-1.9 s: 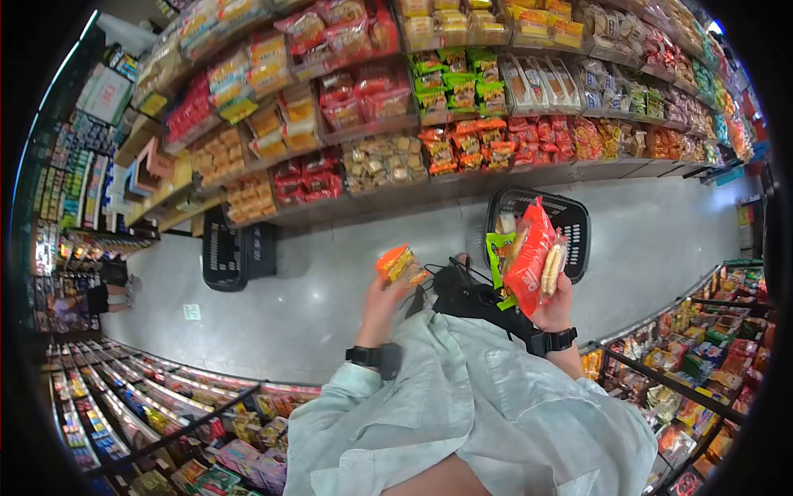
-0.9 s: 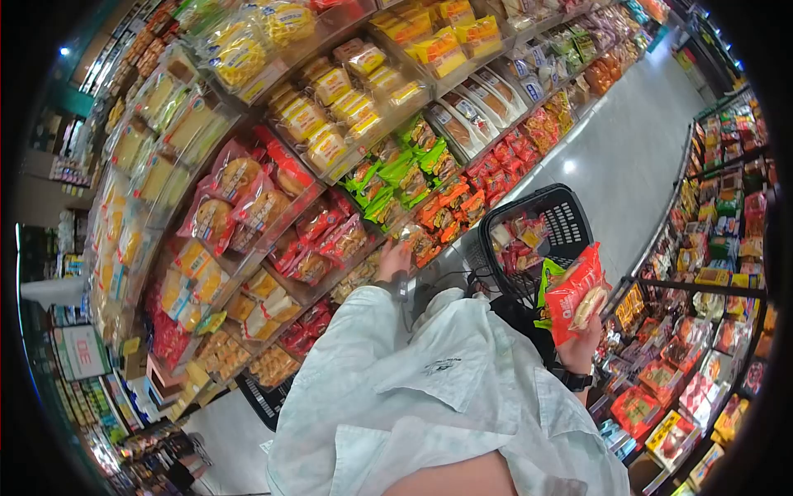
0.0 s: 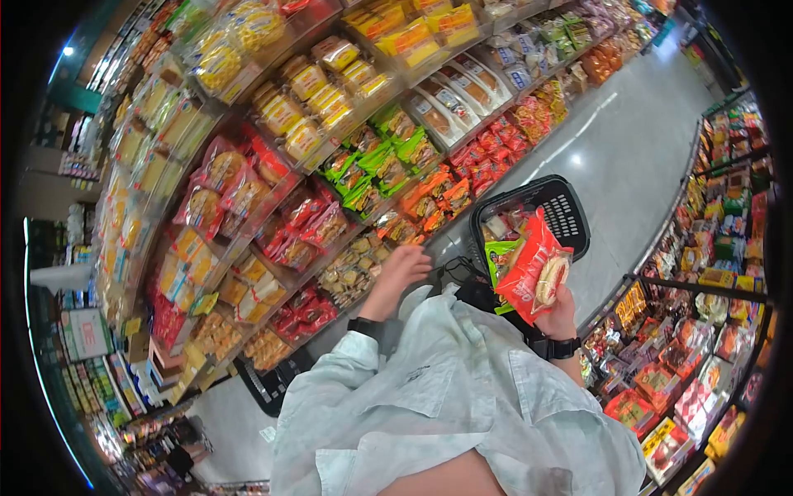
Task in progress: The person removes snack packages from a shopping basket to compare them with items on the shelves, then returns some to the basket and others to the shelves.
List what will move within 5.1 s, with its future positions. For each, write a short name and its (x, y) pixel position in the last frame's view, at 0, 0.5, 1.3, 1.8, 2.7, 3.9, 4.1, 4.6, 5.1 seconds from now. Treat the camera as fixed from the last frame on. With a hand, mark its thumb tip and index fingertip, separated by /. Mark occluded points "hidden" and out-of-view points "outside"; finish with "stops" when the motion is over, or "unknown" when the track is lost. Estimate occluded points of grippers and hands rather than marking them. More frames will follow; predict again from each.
small green snack packet: (502, 267) (455, 272) (338, 172) (337, 177) (313, 253) (335, 169) stops
red-pink wrapped bun package: (529, 265) (494, 268) (507, 236) (501, 230) (479, 238) (509, 253) (514, 255) (509, 246) (475, 288)
round white cake in clear red-edged wrapper: (550, 280) (516, 282) (527, 251) (522, 244) (500, 243) (528, 264) (533, 268) (527, 261) (490, 304)
left hand: (415, 253)/(421, 250) (446, 278)/(448, 265) (334, 182)/(327, 176) (332, 185)/(321, 177) (321, 268)/(307, 261) (344, 180)/(334, 175) (349, 182)/(330, 177) (387, 218)/(372, 201) (483, 311)/(452, 271)
right hand: (562, 288)/(538, 262) (524, 288)/(506, 262) (531, 256)/(524, 236) (525, 250)/(518, 230) (508, 244)/(493, 228) unknown

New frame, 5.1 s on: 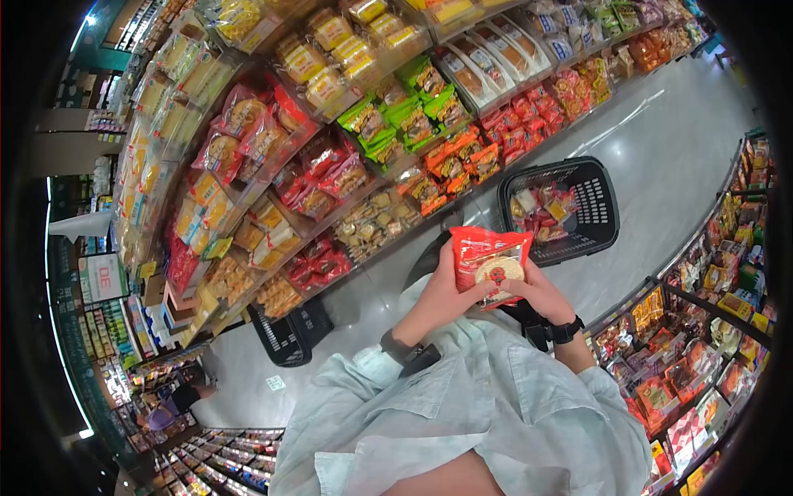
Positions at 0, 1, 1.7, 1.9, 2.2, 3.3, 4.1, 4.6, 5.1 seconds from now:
red-pink wrapped bun package: (486, 257) (354, 325) (317, 327) (315, 310) (312, 285) (312, 240) (341, 219) (323, 220) (293, 208)
round white cake in clear red-edged wrapper: (499, 277) (352, 340) (326, 330) (322, 307) (327, 269) (339, 228) (360, 210) (344, 203) (343, 247)
left hand: (490, 283)/(463, 235) (339, 343)/(326, 316) (302, 336)/(294, 320) (300, 315)/(291, 303) (302, 291)/(292, 284) (319, 252)/(304, 241) (319, 229)/(314, 224) (301, 230)/(304, 223) (280, 226)/(271, 211)
right hand: (502, 283)/(499, 250) (352, 349)/(353, 328) (326, 338)/(326, 325) (323, 315)/(320, 303) (330, 276)/(323, 265) (337, 235)/(322, 219) (359, 219)/(352, 211) (341, 209)/(337, 203) (336, 254)/(340, 239)

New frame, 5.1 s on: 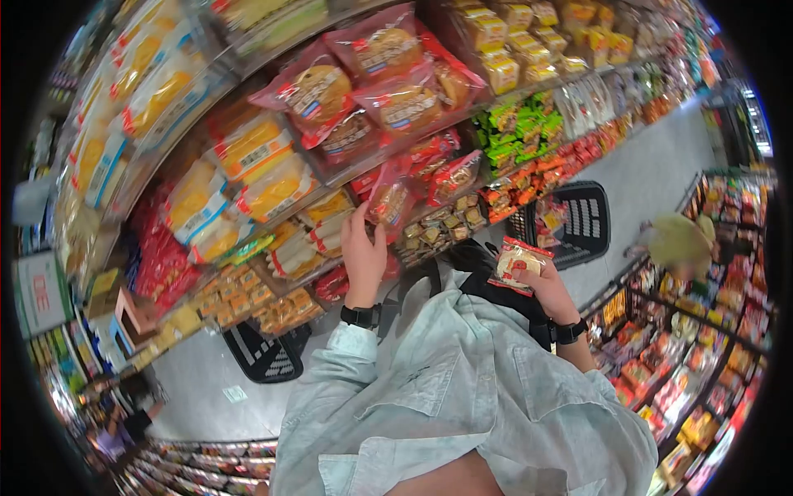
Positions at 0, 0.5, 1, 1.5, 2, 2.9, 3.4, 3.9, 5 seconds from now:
red-pink wrapped bun package: (390, 202) (397, 202) (408, 205) (408, 205) (408, 205) hidden hidden hidden hidden
round white cake in clear red-edged wrapper: (520, 265) (542, 304) (582, 313) (603, 314) (634, 307) (667, 354) (683, 327) (711, 275) (717, 154)
left hand: (380, 226)/(366, 203) (380, 216)/(374, 193) (491, 283)/(481, 261) (606, 318)/(605, 306) (643, 300)/(637, 291) (674, 363)/(673, 359) (689, 327)/(688, 321) (715, 272)/(711, 268) (720, 161)/(716, 160)
right hand: (515, 272)/(505, 254) (537, 310)/(534, 290) (585, 318)/(582, 301) (607, 324)/(605, 308) (634, 317)/(635, 305) (665, 357)/(668, 347) (682, 333)/(682, 328) (712, 282)/(711, 279) (723, 165)/(721, 161)

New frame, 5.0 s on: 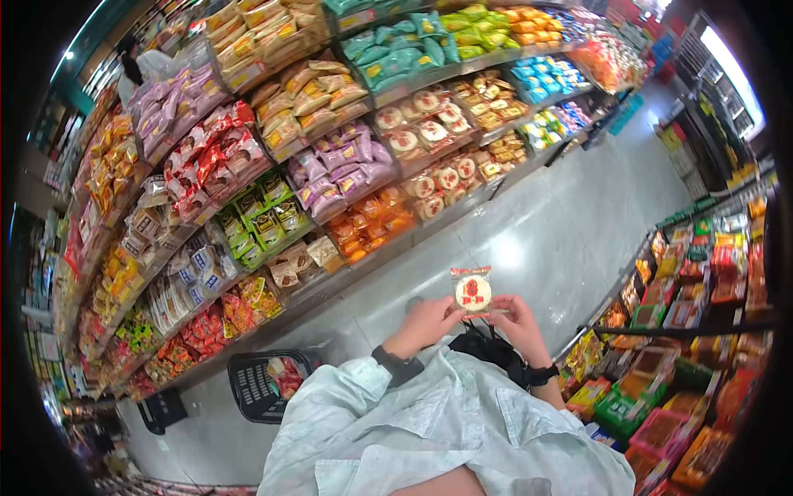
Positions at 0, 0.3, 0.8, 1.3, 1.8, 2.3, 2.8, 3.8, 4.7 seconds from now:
round white cake in clear red-edged wrapper: (472, 291) (436, 227) (416, 141) (407, 137) (415, 142) (415, 142) hidden hidden hidden
left hand: (463, 314)/(451, 313) (437, 247)/(430, 253) (411, 155)/(415, 161) (409, 147)/(402, 150) (408, 362)/(411, 360) (442, 388)/(443, 384) (468, 400)/(470, 401) (278, 452)/(284, 453) (272, 433)/(270, 433)
right hand: (492, 316)/(494, 302) (466, 239)/(457, 232) (441, 134)/(434, 139) (430, 136)/(421, 138) (437, 161)/(435, 161) (432, 250)/(434, 249) (372, 300)/(378, 295) (287, 364)/(291, 363) (299, 366)/(291, 354)

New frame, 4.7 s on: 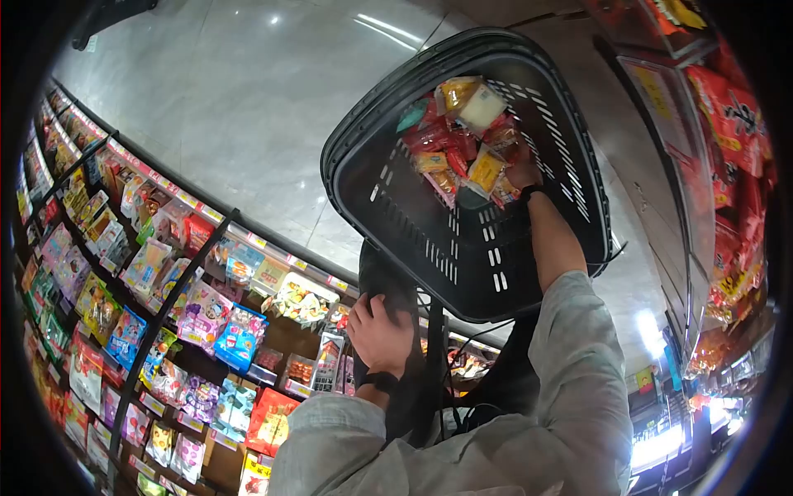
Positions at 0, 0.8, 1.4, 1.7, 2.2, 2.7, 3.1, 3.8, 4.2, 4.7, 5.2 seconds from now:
red-pink wrapped bun package: hidden hidden hidden hidden hidden (566, 456) outside outside (205, 464) (97, 390) hidden
red-pink wrapped bun package: hidden hidden hidden hidden hidden outside outside outside outside (124, 493) hidden
red-pink wrapped bun package: hidden hidden (453, 205) (445, 201) (470, 202) outside outside outside outside outside hidden
left hand: (396, 311)/(380, 297) (403, 316)/(387, 301) (396, 315)/(382, 304) (396, 319)/(379, 307) (393, 318)/(378, 308) (361, 351)/(348, 319) outside outside (178, 485)/(174, 473) (95, 431)/(81, 402) unknown
right hand: (507, 168)/(519, 135) (509, 181)/(515, 171) (477, 190)/(470, 182) (459, 189)/(455, 181) (480, 192)/(468, 192) outside outside outside outside outside/(119, 492) unknown

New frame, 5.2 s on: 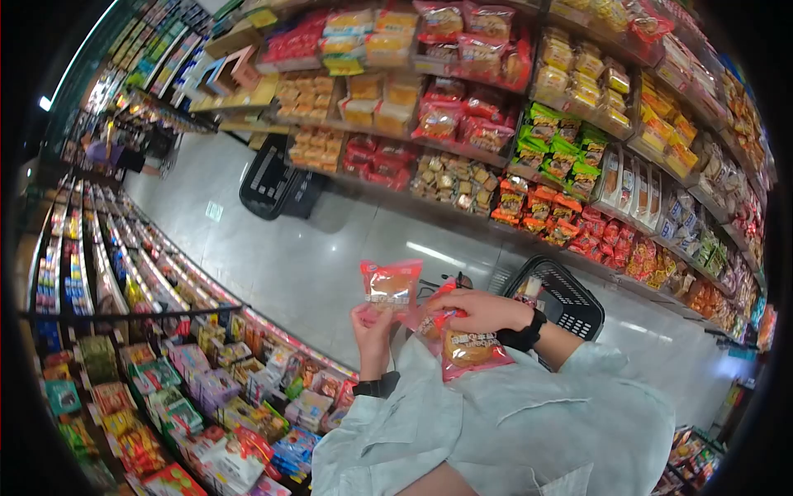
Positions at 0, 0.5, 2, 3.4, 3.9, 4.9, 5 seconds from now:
red-pink wrapped bun package: (389, 289) (479, 138) (491, 138) stops
red-pink wrapped bun package: (436, 317) (508, 226) (482, 209) (444, 98) stops
red-pink wrapped bun package: (472, 351) (519, 259) (464, 241) (454, 186) (463, 107) (465, 109) (468, 122)
left hand: (388, 312)/(372, 303) (473, 139)/(461, 136) (471, 195)/(481, 182) (434, 92)/(424, 74) (445, 118)/(450, 106) (452, 117)/(461, 90) (451, 130)/(466, 104)
right hand: (450, 326)/(429, 312) (524, 233)/(522, 215) (482, 228)/(484, 219) (485, 180)/(485, 181) (470, 112)/(486, 103) (490, 219)/(499, 216) (489, 229)/(497, 226)

